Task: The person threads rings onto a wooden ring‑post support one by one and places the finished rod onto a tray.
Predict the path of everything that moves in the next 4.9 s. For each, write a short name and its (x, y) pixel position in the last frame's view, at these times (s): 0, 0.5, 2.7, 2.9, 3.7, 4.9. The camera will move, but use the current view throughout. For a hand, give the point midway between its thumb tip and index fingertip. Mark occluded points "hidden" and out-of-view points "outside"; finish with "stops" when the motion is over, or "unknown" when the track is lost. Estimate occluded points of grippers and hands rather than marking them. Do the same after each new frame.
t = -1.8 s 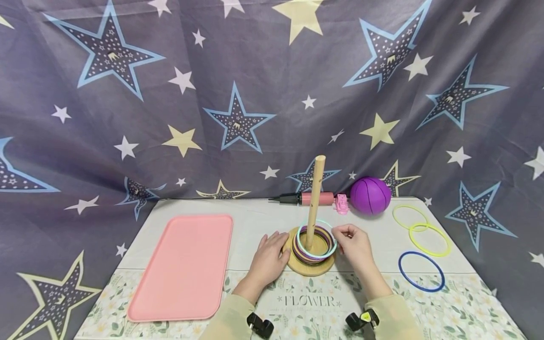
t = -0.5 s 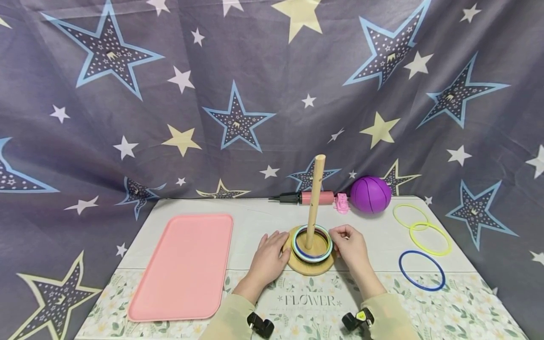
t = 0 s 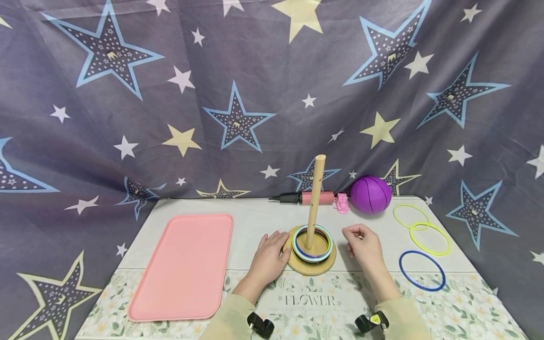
right hand: (338, 230) (359, 231) (430, 258) (432, 258) (430, 262) (428, 265)

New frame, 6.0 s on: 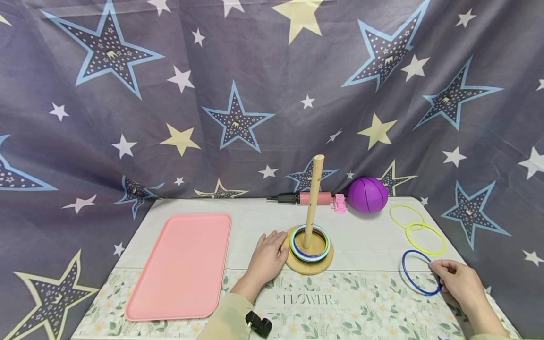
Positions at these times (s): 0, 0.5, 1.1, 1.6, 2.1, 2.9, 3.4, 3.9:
dark blue ring: (422, 273) (423, 270) (423, 259) (415, 243) (407, 228) (379, 205) (358, 194) (343, 185)
right hand: (425, 263) (428, 260) (426, 249) (417, 234) (410, 219) (382, 192) (361, 180) (348, 171)

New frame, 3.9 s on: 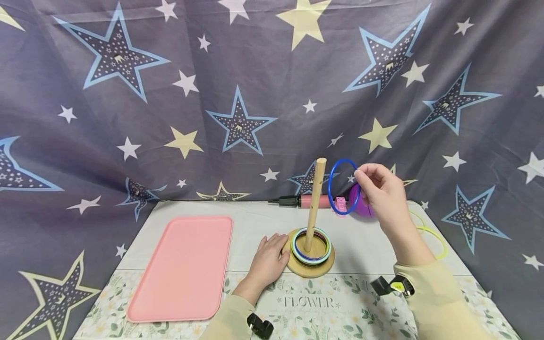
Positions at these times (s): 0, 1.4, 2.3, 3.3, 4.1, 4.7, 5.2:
dark blue ring: (344, 187) (319, 183) (318, 208) (314, 232) (313, 241) stops
right hand: (349, 174) (330, 175) (328, 200) (324, 225) (322, 233) stops

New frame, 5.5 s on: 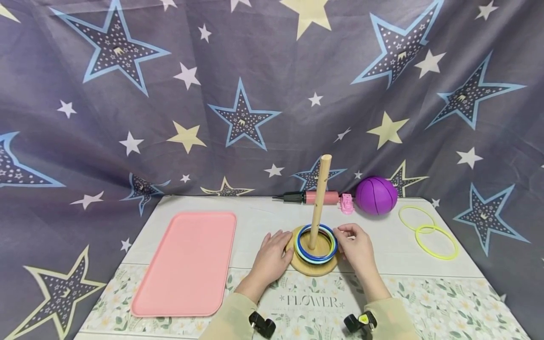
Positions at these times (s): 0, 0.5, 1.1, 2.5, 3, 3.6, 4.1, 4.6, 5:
right hand: (330, 229) (348, 228) (382, 231) (430, 245) (441, 243) (451, 242) (446, 245) (441, 246) (441, 247)

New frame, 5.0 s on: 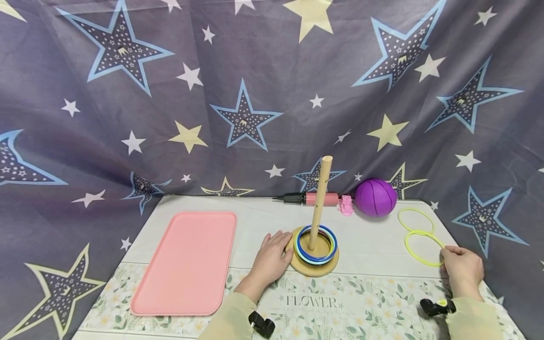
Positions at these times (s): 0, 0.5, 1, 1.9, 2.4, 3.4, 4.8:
thick yellow ring: (426, 248) (426, 249) (425, 251) (419, 254) (416, 250) (407, 228) (364, 192)
right hand: (439, 249) (441, 247) (439, 248) (432, 250) (426, 245) (417, 219) (377, 177)

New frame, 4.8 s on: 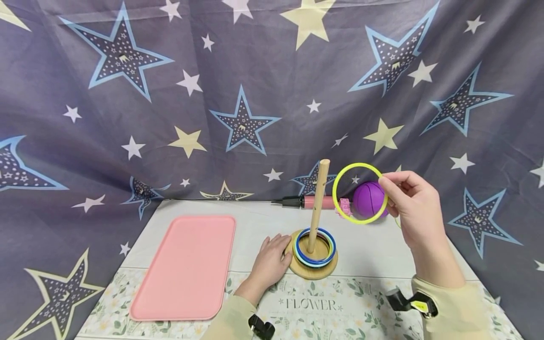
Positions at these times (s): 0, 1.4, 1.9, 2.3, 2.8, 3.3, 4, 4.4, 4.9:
thick yellow ring: (360, 194) (325, 178) (324, 177) (323, 181) (323, 186) (325, 194) (323, 209) (321, 218) (319, 230)
right hand: (373, 179) (340, 165) (338, 166) (336, 170) (336, 177) (336, 185) (333, 200) (331, 209) (328, 220)

